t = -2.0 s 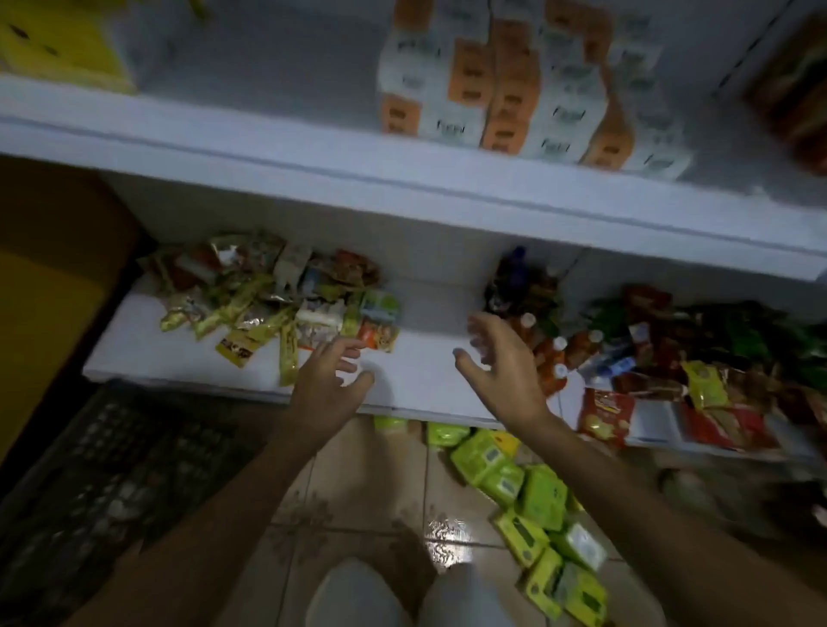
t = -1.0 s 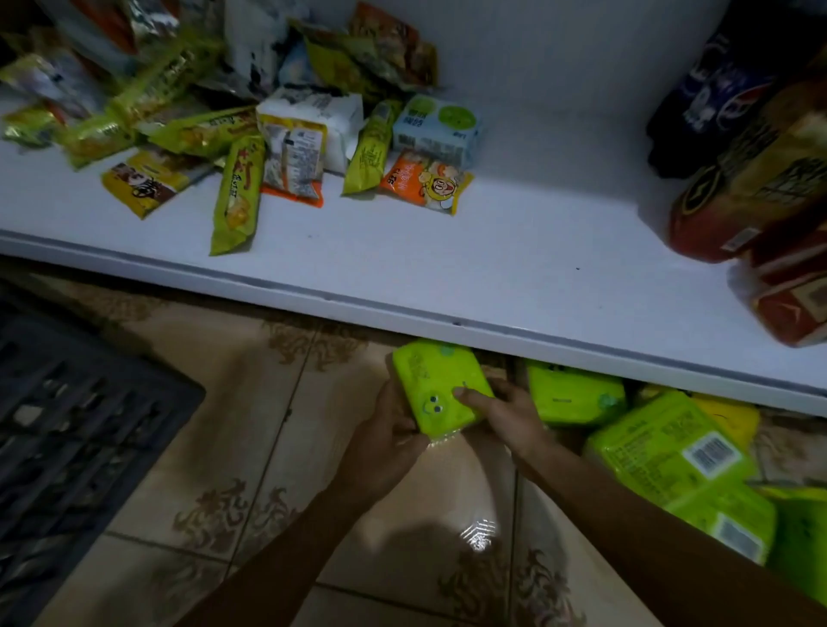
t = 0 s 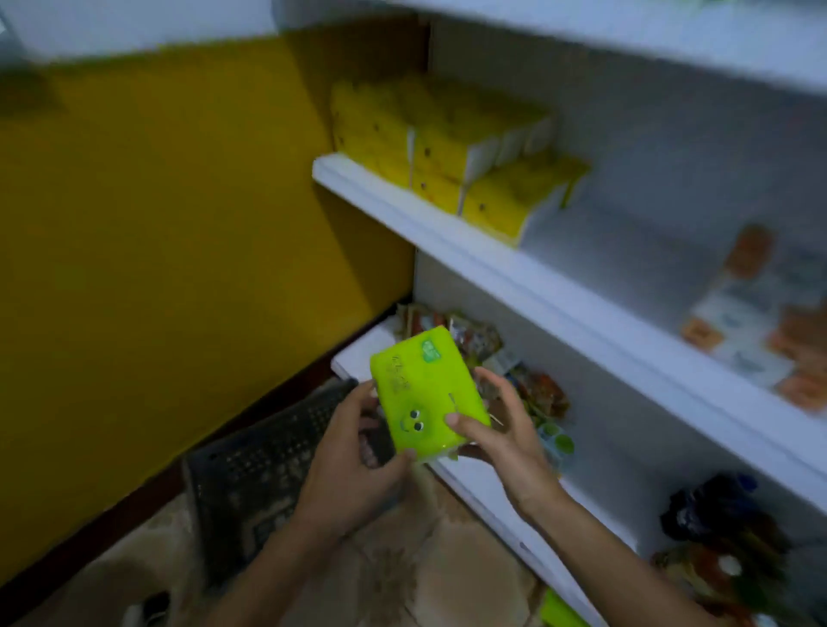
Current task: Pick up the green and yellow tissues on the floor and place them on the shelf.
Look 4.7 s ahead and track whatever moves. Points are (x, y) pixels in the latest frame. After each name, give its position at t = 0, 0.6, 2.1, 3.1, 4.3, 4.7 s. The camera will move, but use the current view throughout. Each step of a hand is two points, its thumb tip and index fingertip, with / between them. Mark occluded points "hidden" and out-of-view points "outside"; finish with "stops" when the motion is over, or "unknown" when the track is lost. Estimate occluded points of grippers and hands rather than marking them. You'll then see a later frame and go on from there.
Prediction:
green smiley tissue pack: (429, 392) outside outside outside stops
right hand: (439, 421)/(464, 370) outside outside outside outside outside

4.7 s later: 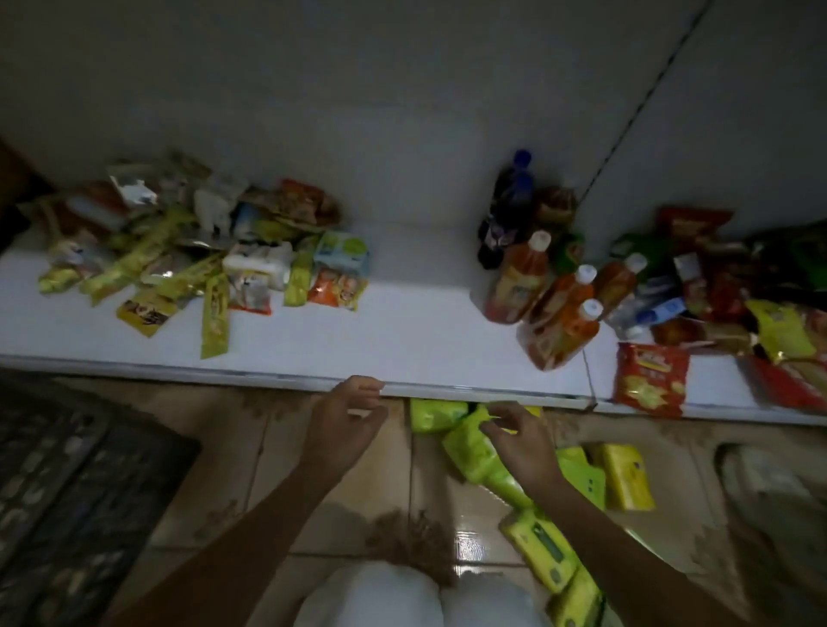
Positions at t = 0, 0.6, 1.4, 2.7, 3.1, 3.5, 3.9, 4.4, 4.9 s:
green smiley tissue pack: (437, 414) (429, 421) (257, 440) hidden hidden hidden hidden hidden hidden
left hand: (391, 410)/(386, 395) (417, 439)/(412, 418) (246, 455)/(219, 428) unknown
right hand: (478, 429)/(478, 412) (441, 427)/(458, 407) (297, 435)/(297, 393) unknown

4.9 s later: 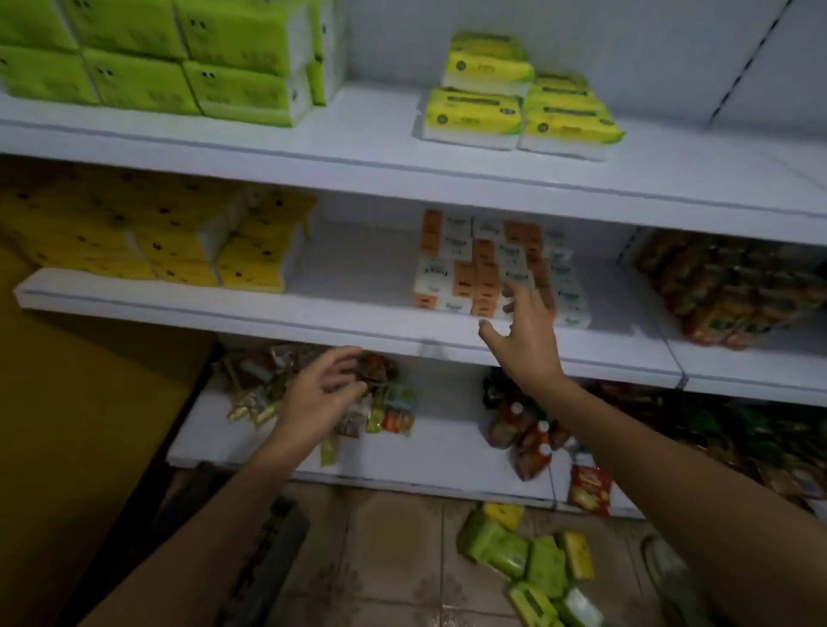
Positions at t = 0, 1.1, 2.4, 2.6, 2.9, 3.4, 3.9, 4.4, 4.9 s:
green smiley tissue pack: (481, 535) (476, 539) (161, 281) outside outside outside outside outside outside
left hand: (364, 382)/(364, 350) (477, 575)/(466, 533) (37, 272)/(82, 261) outside outside outside outside outside (57, 111)/(55, 89)
right hand: (481, 320)/(501, 282) (495, 517)/(488, 530) (213, 346)/(209, 223) (43, 128)/outside outside outside outside outside outside

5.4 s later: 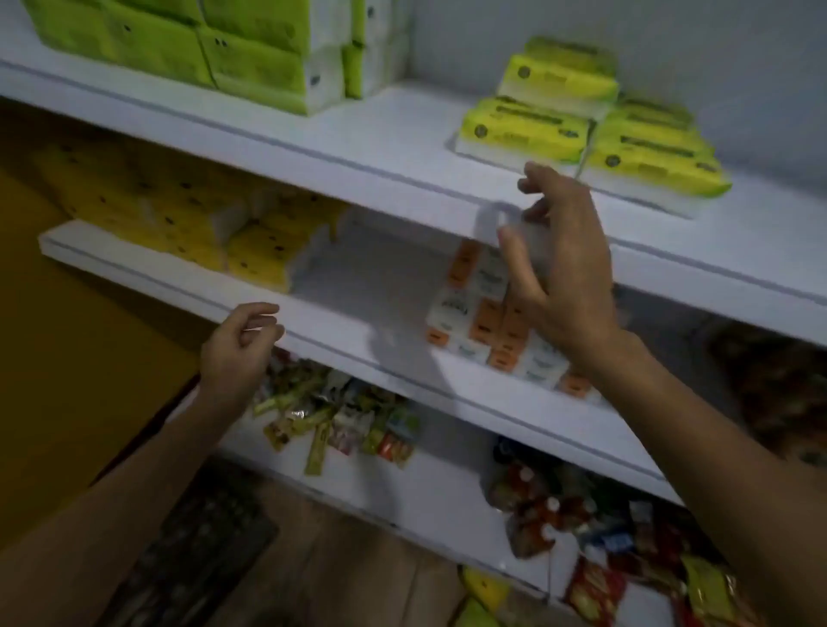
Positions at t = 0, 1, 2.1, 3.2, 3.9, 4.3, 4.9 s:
green smiley tissue pack: (474, 615) (474, 615) (360, 555) outside outside outside outside
left hand: (279, 322)/(284, 310) (407, 590)/(409, 580) (353, 540)/(340, 543) outside outside outside outside
right hand: (509, 219)/(529, 170) (469, 608)/(480, 592) (376, 547)/(376, 539) outside outside outside outside

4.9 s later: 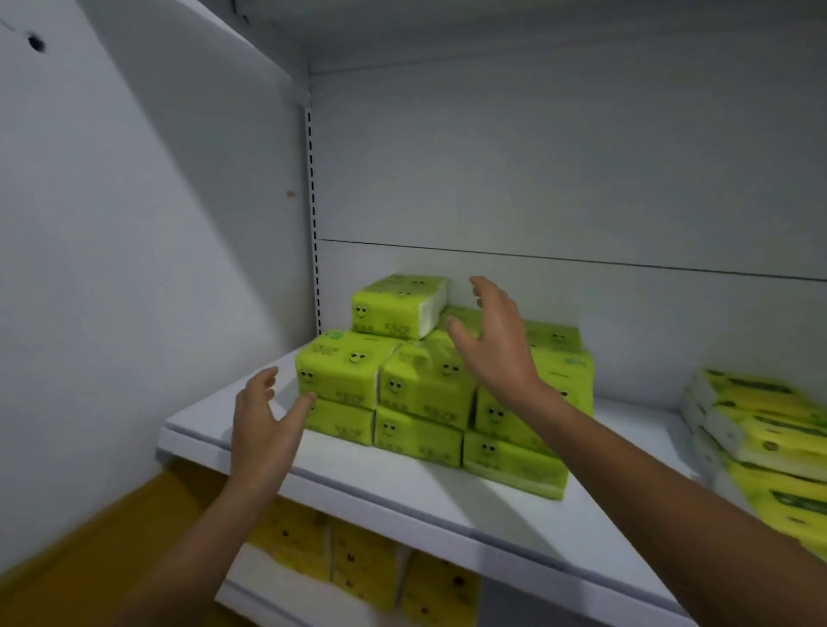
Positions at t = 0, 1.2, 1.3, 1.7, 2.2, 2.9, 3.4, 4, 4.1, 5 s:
yellow winking-face tissue pack: outside outside outside outside outside outside outside outside outside (456, 553)
left hand: (307, 391)/(280, 366) outside outside outside outside outside outside outside outside outside/(397, 600)

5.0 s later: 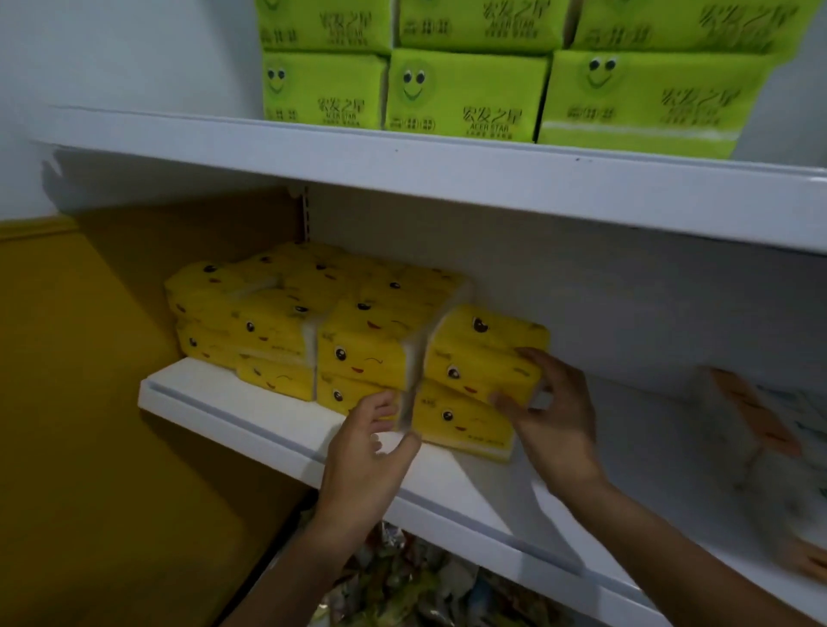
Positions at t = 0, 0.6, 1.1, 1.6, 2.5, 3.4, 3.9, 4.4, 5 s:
yellow winking-face tissue pack: (483, 353) (498, 311) (494, 303) stops
yellow winking-face tissue pack: outside outside outside outside outside outside outside (581, 436) (485, 332)
left hand: (418, 426)/(403, 391) (426, 424)/(410, 407) (503, 486)/(504, 453) outside outside outside outside (513, 519)/(474, 471) (453, 496)/(436, 450)
right hand: (490, 390)/(515, 346) (501, 333)/(542, 308) (540, 381)/(585, 328) outside outside outside outside (572, 457)/(593, 406) (484, 349)/(514, 306)

